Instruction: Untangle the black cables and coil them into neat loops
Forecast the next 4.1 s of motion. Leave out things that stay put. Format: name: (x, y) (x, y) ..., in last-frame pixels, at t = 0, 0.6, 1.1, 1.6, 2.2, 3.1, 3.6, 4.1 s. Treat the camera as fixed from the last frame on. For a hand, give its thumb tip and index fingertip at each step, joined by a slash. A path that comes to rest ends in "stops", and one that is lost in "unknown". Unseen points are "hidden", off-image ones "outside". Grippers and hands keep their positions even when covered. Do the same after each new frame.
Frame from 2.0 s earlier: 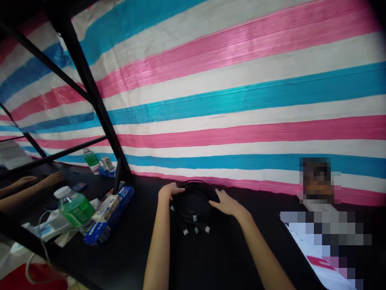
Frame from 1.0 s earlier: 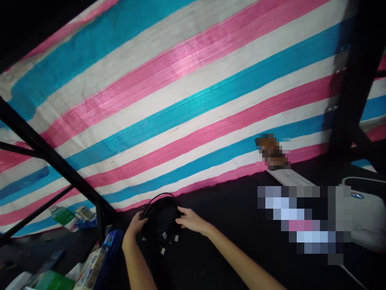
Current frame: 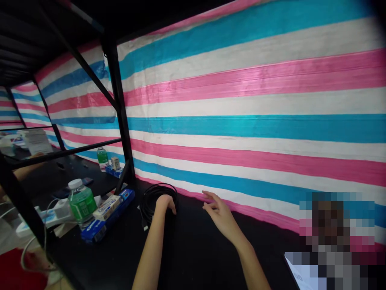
black cable: (157, 203) (158, 202) (164, 198) (161, 200) (158, 202) (162, 191) (166, 212) (170, 209)
left hand: (176, 207)/(172, 207) (174, 205)/(170, 204) (178, 202)/(174, 200) (174, 207)/(172, 210) (178, 207)/(175, 207) (152, 165)/(151, 165) (161, 189)/(158, 190) unknown
right hand: (205, 204)/(203, 193) (208, 220)/(199, 209) (210, 270)/(198, 242) (219, 287)/(199, 245) (213, 275)/(195, 239) (194, 218)/(194, 220) (195, 218)/(196, 213) (182, 222)/(187, 216)

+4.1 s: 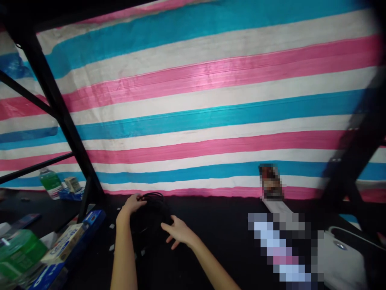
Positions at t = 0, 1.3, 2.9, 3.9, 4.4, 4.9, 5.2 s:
black cable: (150, 216) (185, 206) (172, 185) (168, 197) (165, 192) (134, 181) (161, 193)
black cable: hidden hidden (189, 216) (180, 225) (174, 222) (189, 210) (174, 225)
right hand: (164, 224)/(169, 216) (201, 196)/(196, 195) (193, 213)/(194, 183) (198, 196)/(196, 194) (194, 197)/(195, 200) (207, 191)/(208, 190) (204, 194)/(205, 188)

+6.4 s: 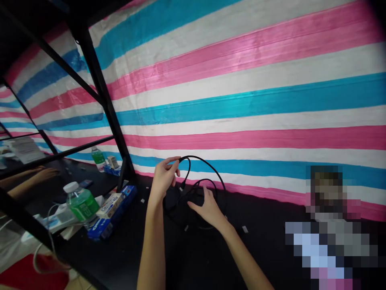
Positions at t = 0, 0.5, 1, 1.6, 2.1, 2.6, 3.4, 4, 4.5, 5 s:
black cable: (194, 181) (203, 185) (199, 186) (199, 186) (198, 196) (194, 208) (169, 226) (169, 226) (182, 221) (170, 220)
black cable: (202, 201) (210, 196) (241, 183) (223, 195) (218, 208) (215, 220) (209, 244) (205, 235) (205, 236) (206, 218)
left hand: (181, 159)/(181, 158) (196, 165)/(197, 166) (188, 166)/(187, 166) (195, 169)/(193, 158) (196, 170)/(194, 161) (192, 185)/(187, 172) (139, 224)/(125, 207) (212, 286)/(211, 255) (195, 207)/(188, 191) (173, 220)/(163, 203)
right hand: (190, 202)/(202, 184) (197, 188)/(194, 187) (240, 176)/(228, 171) (224, 187)/(225, 198) (228, 214)/(223, 207) (226, 225)/(224, 219) (240, 232)/(234, 211) (244, 251)/(226, 217) (202, 230)/(198, 187) (224, 198)/(214, 189)

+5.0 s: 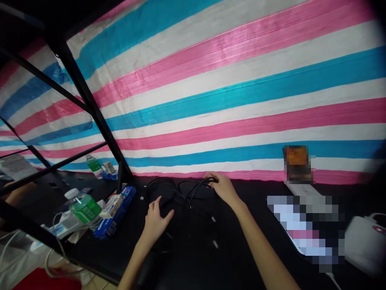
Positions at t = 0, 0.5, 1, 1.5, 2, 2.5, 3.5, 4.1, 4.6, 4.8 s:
black cable: (169, 211) (175, 217) (176, 207) (171, 215) (163, 204) (169, 216) (181, 208) (181, 201) (178, 237) (177, 228)
black cable: (199, 203) (194, 216) (195, 223) (201, 209) (211, 181) (212, 188) (203, 190) (199, 199) (200, 207) (199, 206)
left hand: (170, 210)/(160, 197) (168, 196)/(171, 194) (177, 195)/(170, 185) (167, 196)/(165, 189) (148, 202)/(146, 188) (155, 206)/(154, 195) (172, 182)/(174, 181) (161, 174)/(165, 183) (161, 212)/(159, 213) (162, 206)/(157, 195)
right hand: (212, 184)/(203, 177) (196, 201)/(190, 190) (198, 224)/(193, 228) (205, 186)/(203, 184) (225, 161)/(220, 160) (219, 164)/(216, 165) (210, 168)/(208, 170) (202, 188)/(199, 189) (214, 210)/(205, 198) (223, 236)/(198, 211)

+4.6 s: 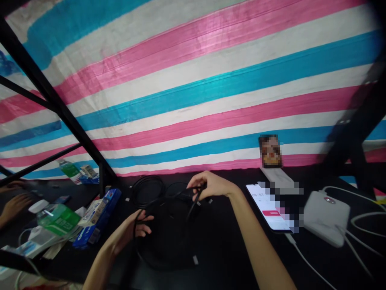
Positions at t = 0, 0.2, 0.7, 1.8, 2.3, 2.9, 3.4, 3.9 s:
black cable: (164, 234) (163, 225) (157, 201) (159, 206) (149, 200) (138, 197) (142, 196) (129, 199)
black cable: (184, 201) (183, 201) (183, 199) hidden (169, 192) (165, 197) (164, 190) (183, 174)
left hand: (146, 212)/(145, 213) (145, 206)/(140, 195) (139, 202)/(137, 187) (136, 201)/(141, 204) (140, 198)/(139, 195) (128, 191)/(131, 194) (131, 184)/(134, 188) (116, 190)/(117, 188)
right hand: (196, 204)/(188, 192) (204, 226)/(182, 206) (185, 175)/(183, 177) (178, 187)/(177, 183) (148, 208)/(146, 206) (150, 221)/(151, 223) (161, 183)/(157, 187) (189, 163)/(189, 169)

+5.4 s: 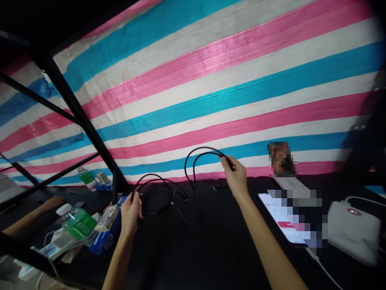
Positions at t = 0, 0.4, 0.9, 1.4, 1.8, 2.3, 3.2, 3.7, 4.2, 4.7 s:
black cable: (154, 197) (165, 194) (162, 197) (154, 207) (160, 222) (169, 217) (154, 225) (160, 219) (158, 229) (157, 232)
black cable: (206, 169) (179, 202) (176, 197) (202, 166) (226, 156) (209, 165) (291, 153) (204, 224) (204, 237) (199, 236)
left hand: (141, 191)/(140, 197) (159, 185)/(161, 187) (152, 187)/(153, 184) (139, 197)/(141, 200) (148, 209)/(142, 210) (160, 205)/(163, 195) (136, 212)/(139, 210) (173, 205)/(171, 196) (150, 213)/(137, 206) (144, 207)/(146, 205)
right hand: (224, 159)/(219, 156) (174, 202)/(176, 200) (170, 202)/(171, 205) (220, 158)/(215, 165) (257, 150)/(247, 157) (229, 155)/(222, 162) (347, 144)/(327, 157) (203, 241)/(194, 228) outside/(187, 266) (207, 220)/(203, 192)

